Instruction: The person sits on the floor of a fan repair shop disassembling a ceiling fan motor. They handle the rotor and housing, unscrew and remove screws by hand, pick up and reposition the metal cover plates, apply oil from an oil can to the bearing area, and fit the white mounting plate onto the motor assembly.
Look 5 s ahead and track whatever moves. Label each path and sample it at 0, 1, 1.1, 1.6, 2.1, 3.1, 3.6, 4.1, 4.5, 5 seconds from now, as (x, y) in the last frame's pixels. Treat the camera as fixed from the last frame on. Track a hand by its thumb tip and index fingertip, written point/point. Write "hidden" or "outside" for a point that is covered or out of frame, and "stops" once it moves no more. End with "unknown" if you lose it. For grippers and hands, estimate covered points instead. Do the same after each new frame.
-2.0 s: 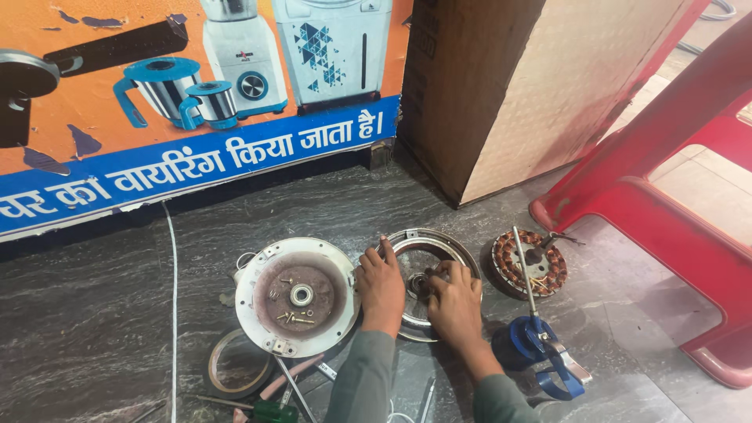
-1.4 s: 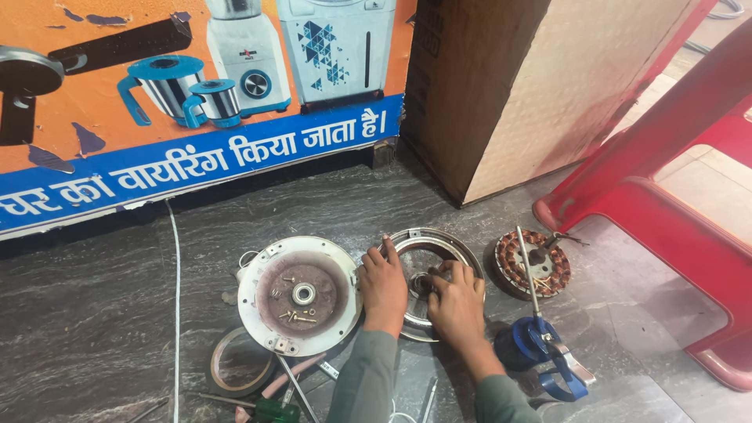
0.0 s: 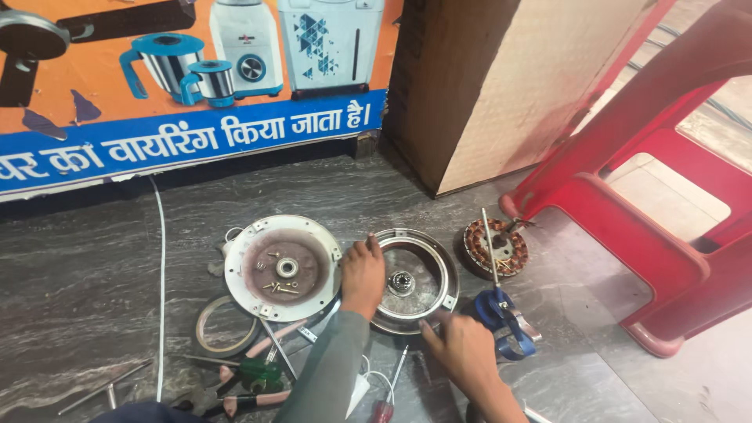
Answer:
left hand: (370, 261)/(368, 235) (373, 260)/(367, 236) (372, 261)/(363, 234) (370, 260)/(358, 237) (375, 261)/(366, 233) (377, 264)/(360, 242) stops
right hand: (421, 330)/(431, 307) (401, 328)/(417, 315) (406, 336)/(418, 315) (412, 335)/(439, 328) (410, 344)/(432, 322) (403, 359)/(420, 330) (396, 361)/(413, 318) (389, 360)/(408, 329) (392, 345)/(413, 314) (410, 316)/(433, 315)

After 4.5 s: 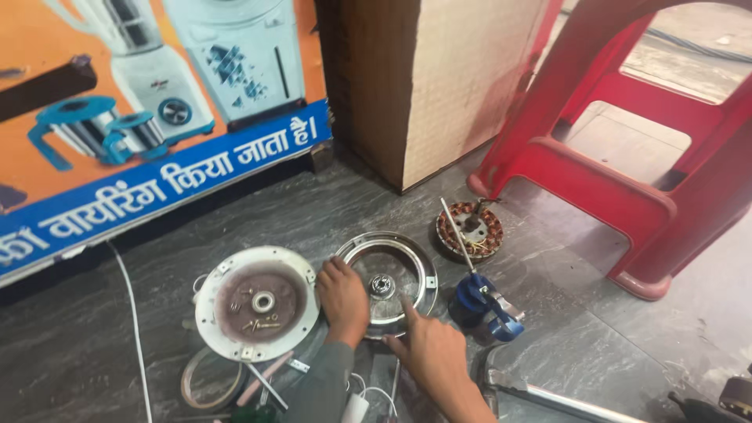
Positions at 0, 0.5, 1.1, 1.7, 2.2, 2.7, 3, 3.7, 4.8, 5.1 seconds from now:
white fan motor cover plate: (257, 303) (257, 303) (257, 303) (257, 303) (257, 303) (261, 300) (272, 269) (278, 235) (300, 232) (316, 232)
bunch of small screws and washers: (261, 323) (261, 323) (261, 323) (261, 323) (261, 323) (261, 323) (282, 290) (294, 253) hidden hidden
left hand: (348, 278)/(334, 257) (354, 273)/(339, 254) (350, 273)/(335, 254) (356, 273)/(346, 242) (270, 251)/(232, 235) (229, 267)/(211, 286) (235, 251)/(228, 271) (240, 228)/(237, 235) (295, 239)/(292, 224) (312, 253)/(313, 236)
right hand: (391, 348)/(407, 312) (403, 315)/(426, 308) (407, 313)/(416, 290) (405, 306)/(408, 280) (339, 312)/(327, 265) (315, 314)/(343, 272) (322, 273)/(338, 248) (336, 260)/(349, 239) (305, 278)/(333, 239) (307, 297)/(321, 251)

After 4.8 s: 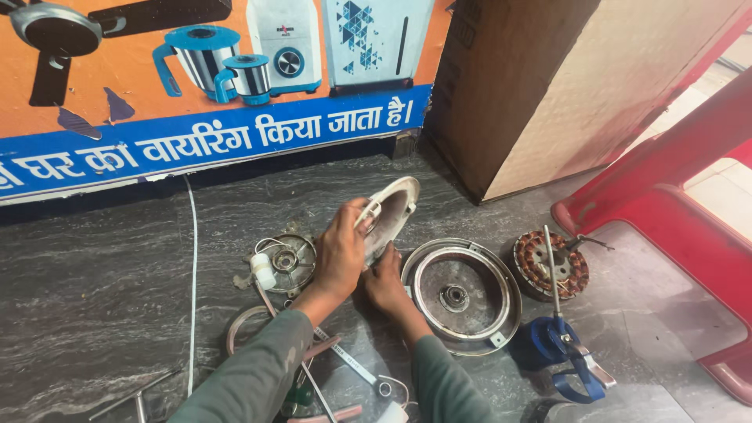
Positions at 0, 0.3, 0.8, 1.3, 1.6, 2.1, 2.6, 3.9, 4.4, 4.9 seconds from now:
white fan motor cover plate: (385, 219) (404, 224) (410, 221) (401, 182) (408, 193) (423, 211) (445, 243) (478, 308) stops
dark metal fan housing with rotor ring: (459, 296) (459, 296) (459, 296) (459, 296) (459, 296) (476, 289) (438, 177) (470, 222) stops
left hand: (363, 221)/(364, 205) (377, 240)/(384, 223) (378, 226)/(395, 202) (364, 170)/(361, 165) (369, 173)/(365, 176) (368, 202)/(372, 205) (394, 253)/(399, 252) (437, 276)/(427, 272) (435, 279)/(430, 277) (434, 281)/(427, 278)
right hand: (356, 261)/(391, 230) (353, 280)/(379, 239) (351, 292)/(372, 243) (416, 247)/(431, 238) (456, 336)/(492, 329) (458, 308)/(491, 298) (469, 239)/(463, 236) (468, 333)/(468, 305) (483, 333)/(483, 315) (469, 329)/(475, 303)

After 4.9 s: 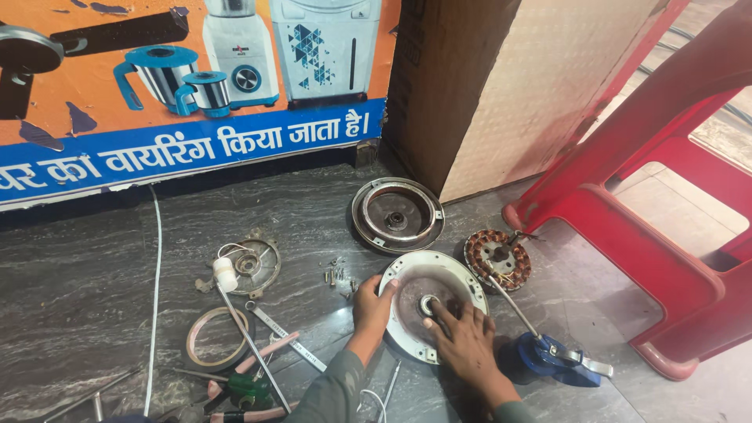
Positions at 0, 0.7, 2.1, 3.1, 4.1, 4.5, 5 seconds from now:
white fan motor cover plate: (432, 305) (433, 309) (451, 262) (465, 229) (431, 287) (431, 291) (418, 292)
blue oil can with long spout: (542, 357) (542, 357) (542, 357) (542, 357) (542, 357) (540, 348) (483, 352)
left hand: (395, 281)/(390, 280) (395, 283)/(388, 281) (440, 257)/(441, 243) (396, 226)/(410, 204) (403, 274)/(390, 268) (416, 296)/(406, 267) (404, 305)/(400, 280)
right hand: (428, 325)/(435, 302) (430, 326)/(428, 309) (418, 294)/(429, 258) (447, 235)/(435, 232) (488, 306)/(488, 290) (550, 370)/(564, 336) (528, 317)/(513, 337)

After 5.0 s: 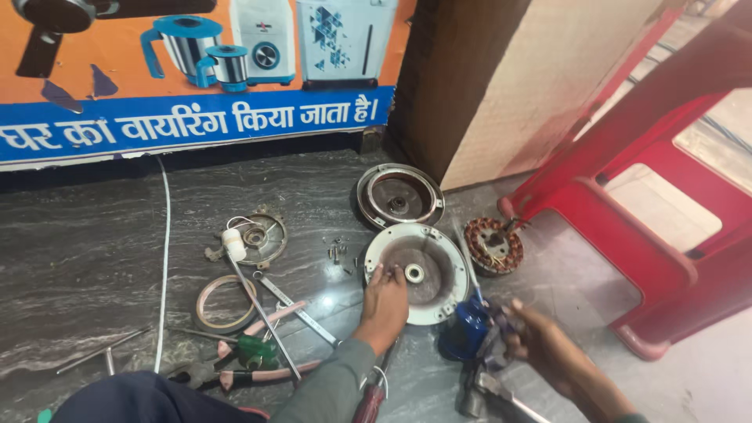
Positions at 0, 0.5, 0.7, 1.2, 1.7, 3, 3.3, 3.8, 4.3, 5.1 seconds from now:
blue oil can with long spout: (472, 331) (489, 331) (495, 338) (498, 341) (501, 345) (498, 345) (497, 345) (498, 345) (493, 341) (489, 345)
left hand: (398, 289)/(395, 265) (413, 293)/(402, 271) (419, 295)/(405, 262) (413, 295)/(401, 261) (415, 297)/(402, 263) (414, 298)/(402, 266) (415, 297)/(403, 267) (413, 297)/(401, 266) (411, 295)/(400, 264) (408, 289)/(402, 257)
right hand: (515, 301)/(501, 319) (494, 272)/(487, 295) (504, 279)/(504, 301) (492, 283)/(498, 305) (497, 292)/(500, 305) (501, 293)/(496, 301) (499, 295)/(500, 305) (498, 298)/(499, 307) (494, 293)/(493, 303) (478, 292)/(485, 302)

